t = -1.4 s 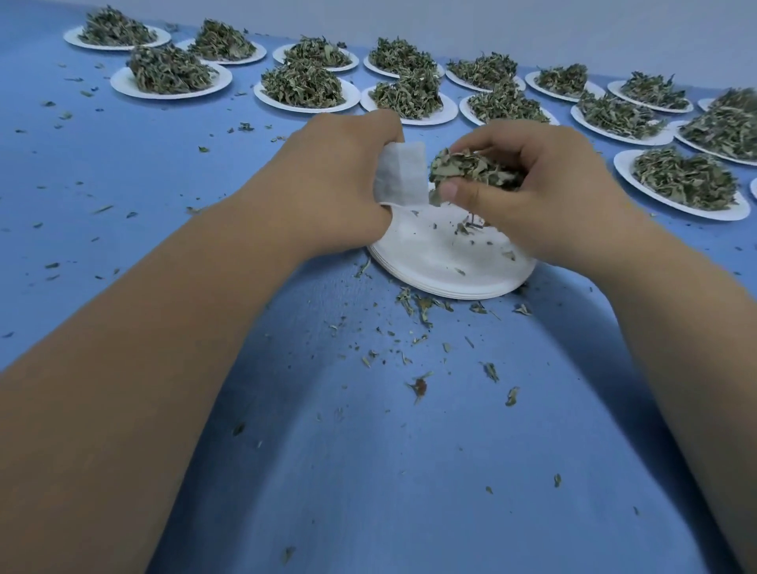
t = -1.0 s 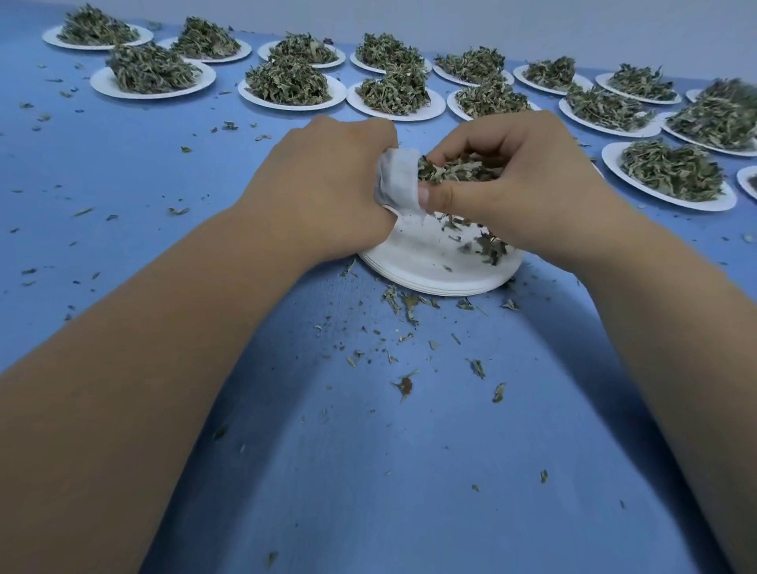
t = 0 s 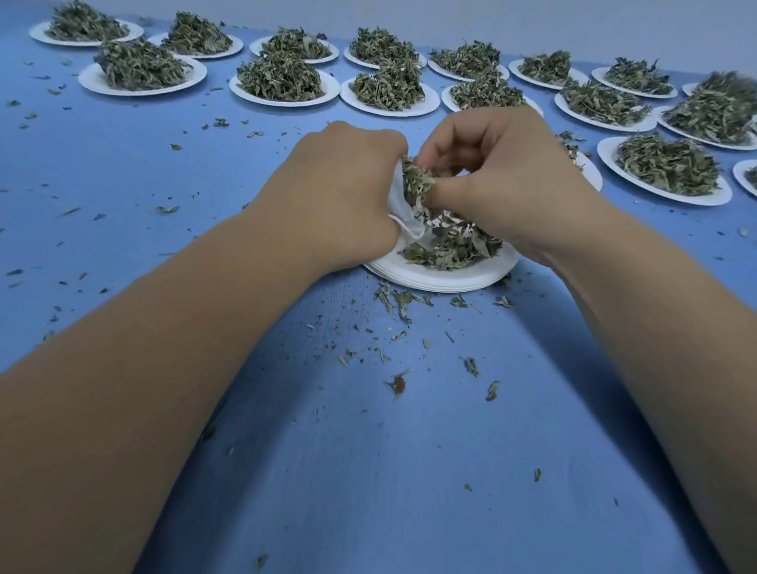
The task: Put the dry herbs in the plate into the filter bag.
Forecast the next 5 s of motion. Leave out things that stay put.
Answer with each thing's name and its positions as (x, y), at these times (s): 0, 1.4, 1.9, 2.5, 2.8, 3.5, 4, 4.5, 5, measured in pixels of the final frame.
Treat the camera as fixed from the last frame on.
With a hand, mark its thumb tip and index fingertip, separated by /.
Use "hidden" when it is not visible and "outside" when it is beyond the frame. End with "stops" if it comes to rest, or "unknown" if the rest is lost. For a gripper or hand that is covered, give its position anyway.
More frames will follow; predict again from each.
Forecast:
white filter bag: (403, 199) (393, 140) (419, 148) (404, 154) (419, 160) (420, 183) (406, 209) (414, 160) (414, 146)
handful of dry herbs: (435, 219) (447, 210) (450, 214) (447, 220) (446, 244) stops
left hand: (385, 209)/(385, 171) (400, 165)/(411, 100) (407, 152)/(408, 148) (394, 136)/(396, 135) (413, 155)/(414, 150) (416, 164)/(414, 162) (425, 168)/(422, 170) (477, 187)/(455, 95) (431, 192)/(453, 40)
right hand: (424, 199)/(419, 176) (409, 173)/(411, 154) (414, 165)/(443, 168) (425, 168)/(430, 143) (417, 171)/(441, 158) (416, 211)/(407, 164) (408, 207)/(420, 184) (421, 177)/(418, 170) (402, 156)/(418, 159)

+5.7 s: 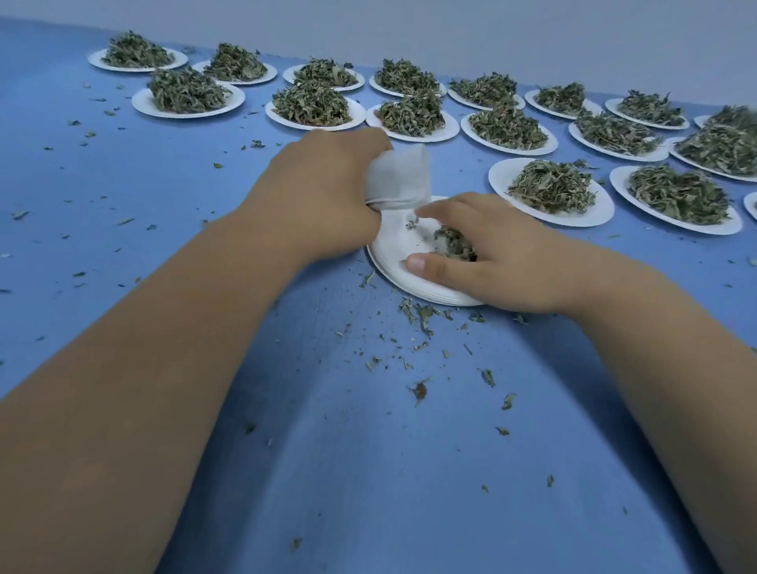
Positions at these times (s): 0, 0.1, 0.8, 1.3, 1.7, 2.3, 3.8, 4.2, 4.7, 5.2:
white filter bag: (396, 179) (405, 189) (403, 183) (404, 186) (405, 185) (420, 168) (429, 191) (398, 159) (385, 154) (388, 158)
handful of dry herbs: (455, 243) (451, 240) (443, 255) (458, 269) (460, 218) (464, 137) hidden (419, 157) hidden hidden
left hand: (364, 202)/(385, 167) (376, 213)/(392, 186) (378, 210)/(383, 189) (374, 210)/(380, 192) (377, 209)/(385, 187) (402, 192)/(399, 158) (437, 201)/(422, 196) (425, 178)/(402, 165) (410, 160)/(406, 154) (400, 167)/(407, 151)
right hand: (411, 260)/(413, 213) (408, 256)/(404, 224) (417, 257)/(400, 234) (425, 270)/(421, 264) (446, 194)/(498, 240) (498, 95)/(466, 116) (420, 65)/(387, 128) (492, 99)/(460, 107) (422, 190)/(372, 151) (430, 168)/(393, 158)

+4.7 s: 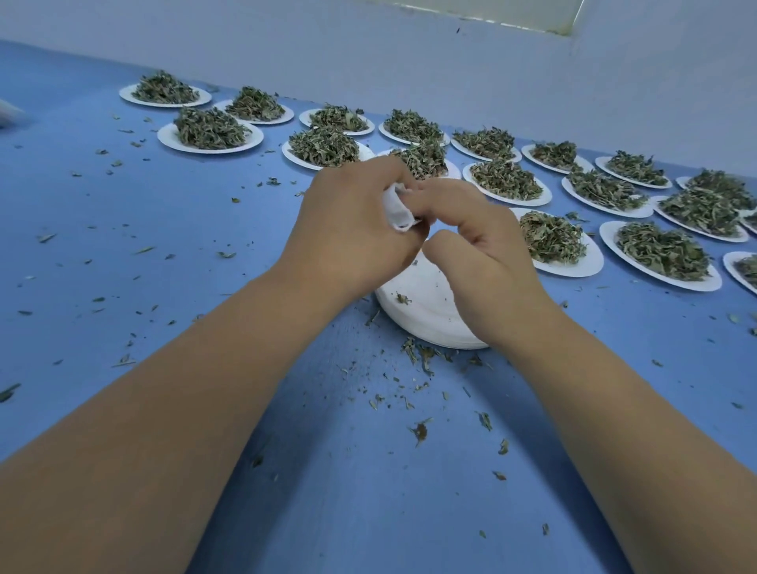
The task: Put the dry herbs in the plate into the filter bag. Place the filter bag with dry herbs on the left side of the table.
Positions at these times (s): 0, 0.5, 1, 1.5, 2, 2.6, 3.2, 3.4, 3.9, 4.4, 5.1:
white filter bag: (399, 209) (400, 212) (376, 224) (356, 216) (106, 106) outside (12, 90) stops
white paper plate of dry herbs: (166, 94) (166, 94) (166, 94) (166, 94) (166, 94) (166, 94) (166, 94) (166, 94) (166, 94) (6, 43) outside
left hand: (420, 214)/(416, 208) (410, 218)/(417, 206) (405, 268)/(389, 181) (359, 252)/(353, 231) (137, 116)/(107, 87) outside (15, 125)/(9, 100) (52, 105)/(68, 98) (95, 107)/(98, 96) (92, 105)/(94, 92) outside
right hand: (430, 243)/(388, 207) (438, 224)/(405, 213) (414, 234)/(391, 229) (404, 227)/(388, 189) (102, 170)/(123, 131) outside/(19, 40) (117, 104)/(113, 84) (180, 99)/(167, 86) (188, 109)/(179, 108) (175, 106)/(168, 100) (75, 138)/(83, 134)

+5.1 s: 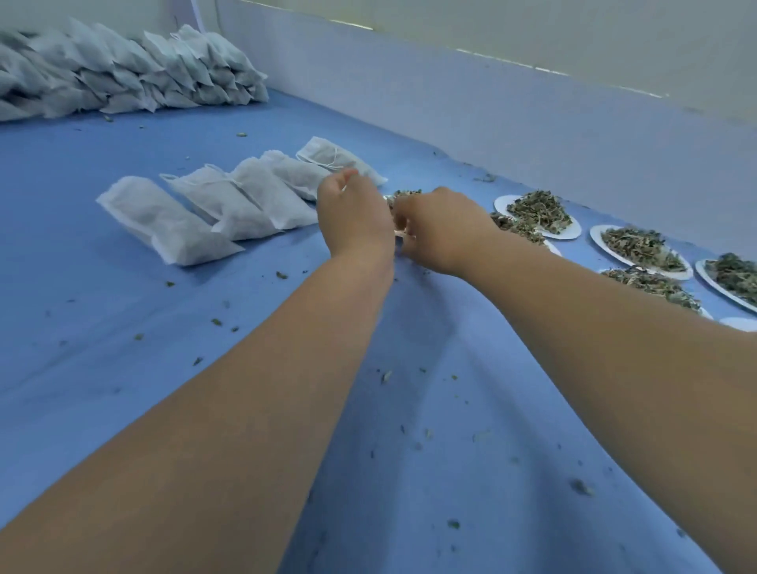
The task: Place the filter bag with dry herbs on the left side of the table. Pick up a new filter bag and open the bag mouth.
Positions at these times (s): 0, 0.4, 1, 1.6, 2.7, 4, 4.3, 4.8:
white paper plate of dry herbs: (402, 211) (423, 372) outside outside outside stops
white filter bag: hidden hidden hidden hidden hidden (683, 483) (572, 434) outside
left hand: (349, 181)/(357, 176) (326, 315)/(347, 317) (592, 438)/(602, 435) outside unknown
right hand: (402, 239)/(404, 232) (461, 410)/(452, 396) outside outside unknown

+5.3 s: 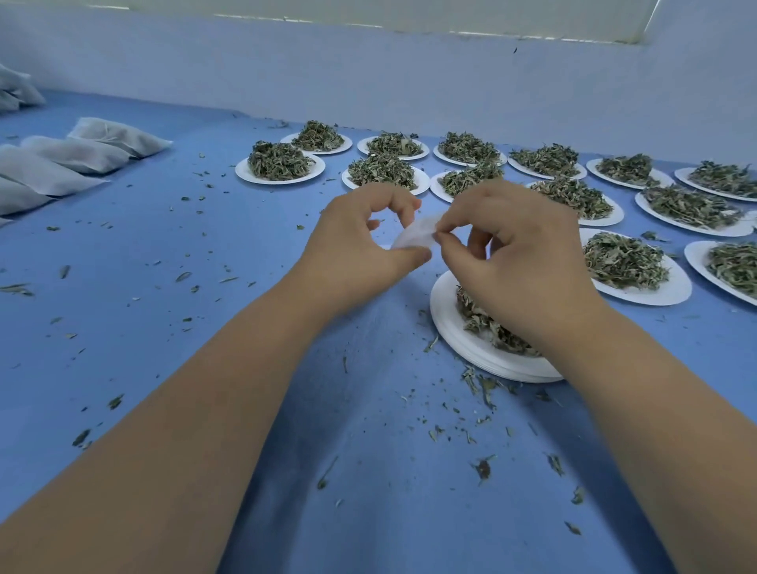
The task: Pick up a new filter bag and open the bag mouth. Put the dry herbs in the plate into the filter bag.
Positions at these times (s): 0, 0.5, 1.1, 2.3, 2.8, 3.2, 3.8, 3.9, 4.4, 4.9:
white filter bag: (415, 234) (400, 233) (419, 242) (472, 270) (473, 272) (480, 278) (493, 275) (499, 264) (511, 250) (496, 236)
clump of dry herbs: hidden hidden (510, 311) (524, 276) (521, 285) (516, 280) (515, 282) (513, 279) (519, 257) (540, 243)
left hand: (423, 250)/(412, 227) (409, 261)/(405, 234) (397, 257)/(410, 239) (446, 281)/(459, 256) (466, 285)/(467, 271) (467, 292)/(485, 266) (477, 293)/(519, 232) (480, 289)/(534, 208) (519, 281)/(552, 182) (504, 237)/(527, 182)
right hand: (450, 233)/(442, 233) (411, 272)/(408, 272) (483, 246)/(475, 232) (506, 278)/(490, 252) (502, 293)/(506, 274) (504, 280)/(505, 265) (511, 272)/(534, 248) (507, 268)/(542, 238) (512, 258)/(514, 215) (520, 244)/(531, 230)

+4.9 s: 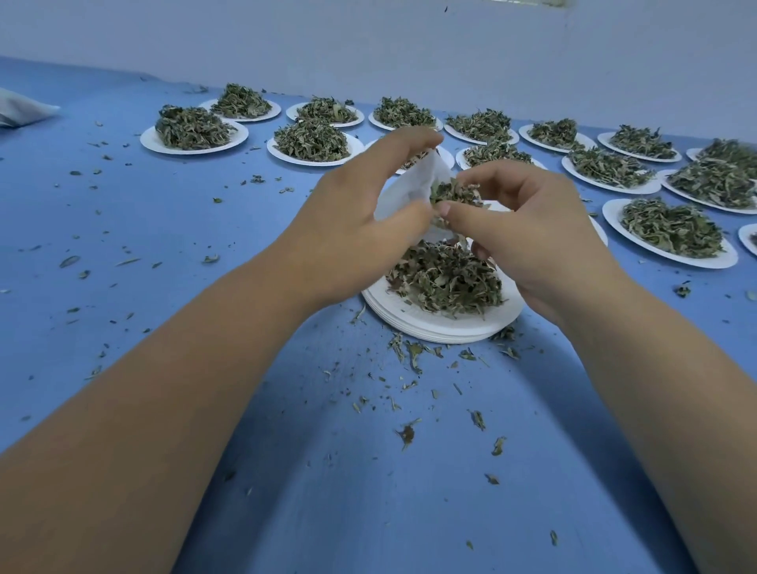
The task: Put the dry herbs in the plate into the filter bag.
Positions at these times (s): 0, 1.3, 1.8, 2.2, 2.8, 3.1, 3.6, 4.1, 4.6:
white filter bag: (414, 195) (421, 191) (424, 198) (422, 213) (414, 207) (391, 195) (412, 170) (397, 200) (396, 213)
clump of dry herbs: (454, 199) (423, 201) (426, 194) (419, 192) (408, 190) (402, 188) hidden hidden hidden
left hand: (420, 195)/(442, 136) (406, 187)/(391, 221) (413, 186)/(409, 216) (429, 204)/(412, 231) (421, 190)/(408, 224) (373, 161)/(360, 191) (392, 207)/(410, 134) (403, 251)/(406, 217) (396, 244)/(400, 228)
right hand: (438, 203)/(450, 187) (428, 186)/(452, 182) (426, 211)/(427, 209) (447, 221)/(436, 227) (433, 203)/(419, 205) (438, 218)/(413, 197) (429, 182)/(417, 177) (397, 222)/(434, 241) (397, 246)/(423, 262)

